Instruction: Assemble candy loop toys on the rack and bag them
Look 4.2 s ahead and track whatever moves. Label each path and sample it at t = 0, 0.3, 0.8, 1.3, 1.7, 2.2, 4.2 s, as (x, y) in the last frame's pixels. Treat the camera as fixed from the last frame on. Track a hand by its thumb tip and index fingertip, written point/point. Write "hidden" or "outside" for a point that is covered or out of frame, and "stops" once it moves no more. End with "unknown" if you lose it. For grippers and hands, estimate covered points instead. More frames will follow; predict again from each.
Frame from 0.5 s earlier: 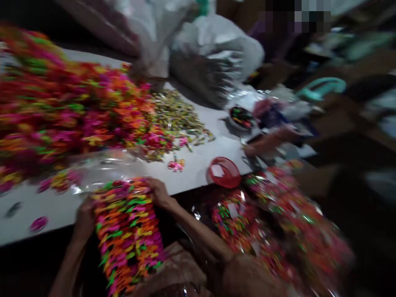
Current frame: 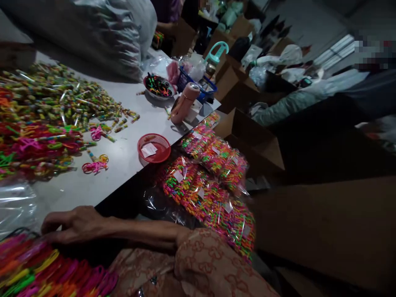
clear plastic bag: (16, 208) (12, 217) outside (6, 286) (48, 285) outside outside
stack of colorful plastic loop toys: (43, 269) (41, 281) (33, 289) outside (51, 287) outside outside
right hand: (44, 247)/(41, 237) (43, 246)/(47, 240) (55, 220)/(53, 220) (97, 266)/(83, 277) (125, 265)/(132, 277) (47, 181)/(52, 182) (7, 241)/(19, 243)

